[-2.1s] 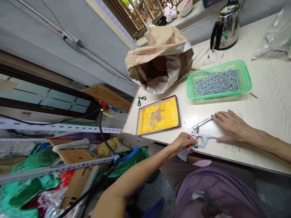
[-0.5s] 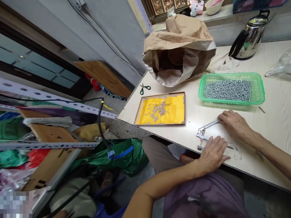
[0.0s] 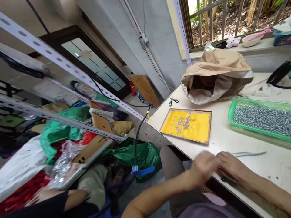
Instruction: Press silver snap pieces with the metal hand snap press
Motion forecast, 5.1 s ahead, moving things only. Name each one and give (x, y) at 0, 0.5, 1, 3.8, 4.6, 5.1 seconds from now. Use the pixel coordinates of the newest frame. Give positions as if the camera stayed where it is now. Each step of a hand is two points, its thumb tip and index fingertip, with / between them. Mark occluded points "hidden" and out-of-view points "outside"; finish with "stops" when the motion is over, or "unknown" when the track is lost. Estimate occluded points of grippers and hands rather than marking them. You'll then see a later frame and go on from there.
metal hand snap press: (236, 159) (238, 167) (238, 169) (242, 160) (234, 158) (233, 160)
left hand: (218, 163)/(218, 165) (189, 126)/(189, 128) (225, 167)/(223, 169) (241, 162)/(238, 162) (254, 192)/(252, 188) (201, 136)/(202, 137)
right hand: (219, 160)/(217, 167) (262, 150)/(253, 149) (259, 184)/(252, 187) unknown

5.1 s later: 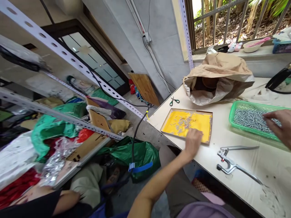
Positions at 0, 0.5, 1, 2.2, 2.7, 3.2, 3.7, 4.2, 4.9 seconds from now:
metal hand snap press: (233, 160) (233, 162) (233, 160) (232, 165) (237, 166) (243, 166) (234, 161) (234, 157) (235, 161)
small silver snap piece: hidden hidden (218, 162) (220, 173) (220, 169) (221, 166) (221, 162) hidden hidden
left hand: (202, 137)/(203, 138) (188, 128)/(190, 130) (223, 161)/(218, 161) (224, 173)/(221, 174) (237, 176)/(237, 159) (245, 168)/(243, 164) (258, 188)/(256, 176) (210, 155)/(212, 152) (190, 129)/(191, 131)
right hand: (263, 123)/(257, 121) (247, 172)/(244, 173) (252, 174)/(254, 184) (244, 178)/(241, 154) (245, 175)/(244, 160) (249, 166)/(250, 171) (254, 151)/(254, 153) (219, 156)/(218, 163) (247, 171)/(243, 168)

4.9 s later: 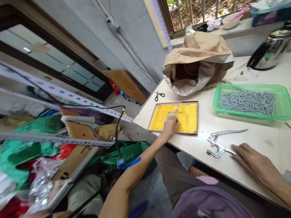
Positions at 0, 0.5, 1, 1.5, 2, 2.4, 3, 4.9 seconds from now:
metal hand snap press: (223, 145) (223, 144) (225, 146) (222, 148) (222, 148) (230, 149) (228, 143) (223, 148)
small silver snap piece: hidden (208, 148) (210, 151) (211, 154) (211, 155) hidden hidden hidden
left hand: (177, 122)/(179, 123) (207, 148)/(207, 148) (211, 151)/(210, 152) (217, 157)/(209, 156) (213, 154)/(208, 155) (230, 155)/(234, 144) (232, 154)/(236, 145) (184, 129)/(185, 130)
right hand: (233, 153)/(230, 150) (241, 155)/(237, 161) (243, 155)/(237, 160) (232, 156)/(230, 137) (233, 154)/(233, 142) (234, 152)/(234, 145) (234, 147)/(233, 138) (232, 157)/(228, 153)

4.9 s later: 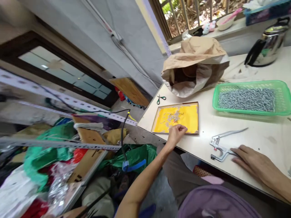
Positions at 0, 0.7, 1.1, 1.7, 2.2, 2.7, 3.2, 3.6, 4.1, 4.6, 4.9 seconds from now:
metal hand snap press: (226, 147) (227, 146) (225, 147) (229, 147) (236, 147) (232, 140) (224, 144) (222, 140) (223, 144) stops
small silver snap piece: (186, 129) (216, 153) (216, 154) hidden hidden hidden (215, 148) hidden hidden hidden hidden
left hand: (186, 129)/(187, 130) (216, 153)/(212, 157) (215, 153)/(214, 156) (229, 158)/(229, 146) (235, 152)/(237, 145) (235, 148)/(239, 141) (250, 168)/(247, 153) (246, 167)/(245, 159) (177, 121)/(177, 122) (178, 120)/(180, 123) (183, 123)/(182, 124)
right hand: (234, 155)/(230, 151) (237, 153)/(236, 159) (235, 155)/(234, 132) (237, 152)/(237, 143) (240, 150)/(239, 146) (240, 148)/(239, 135) (224, 134)/(222, 136) (204, 139)/(203, 145) unknown

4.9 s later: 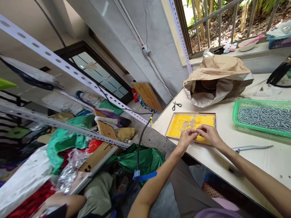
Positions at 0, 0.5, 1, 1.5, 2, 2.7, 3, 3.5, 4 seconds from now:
metal hand snap press: (242, 159) (242, 159) (244, 158) (244, 160) (246, 161) (242, 162) (243, 161) (255, 168) (253, 160)
small silver snap piece: (196, 131) (196, 130) (221, 155) (232, 165) (231, 166) (231, 167) (230, 166) hidden hidden
left hand: (201, 132)/(198, 133) (198, 130)/(195, 132) (225, 154)/(219, 154) (233, 164)/(230, 165) (232, 165)/(229, 168) (232, 166)/(229, 169) (232, 164)/(228, 164) (256, 171)/(257, 164) (261, 175)/(263, 165)
right hand: (195, 128)/(196, 131) (196, 127)/(195, 130) (249, 160)/(245, 163) (277, 185)/(259, 176) (272, 179)/(262, 176) (258, 174)/(255, 153) (259, 174)/(259, 162) (261, 171)/(261, 166) (263, 170)/(261, 157)

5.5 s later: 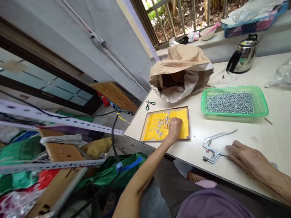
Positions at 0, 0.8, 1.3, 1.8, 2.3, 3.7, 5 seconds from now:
metal hand snap press: hidden (216, 148) (216, 148) (216, 149) (215, 150) (224, 149) (217, 152)
left hand: (181, 123)/(184, 125) (207, 154)/(205, 157) (207, 155)/(204, 157) (208, 157)/(206, 158) (208, 158)/(205, 159) (226, 158)/(228, 149) (178, 136)/(179, 138)

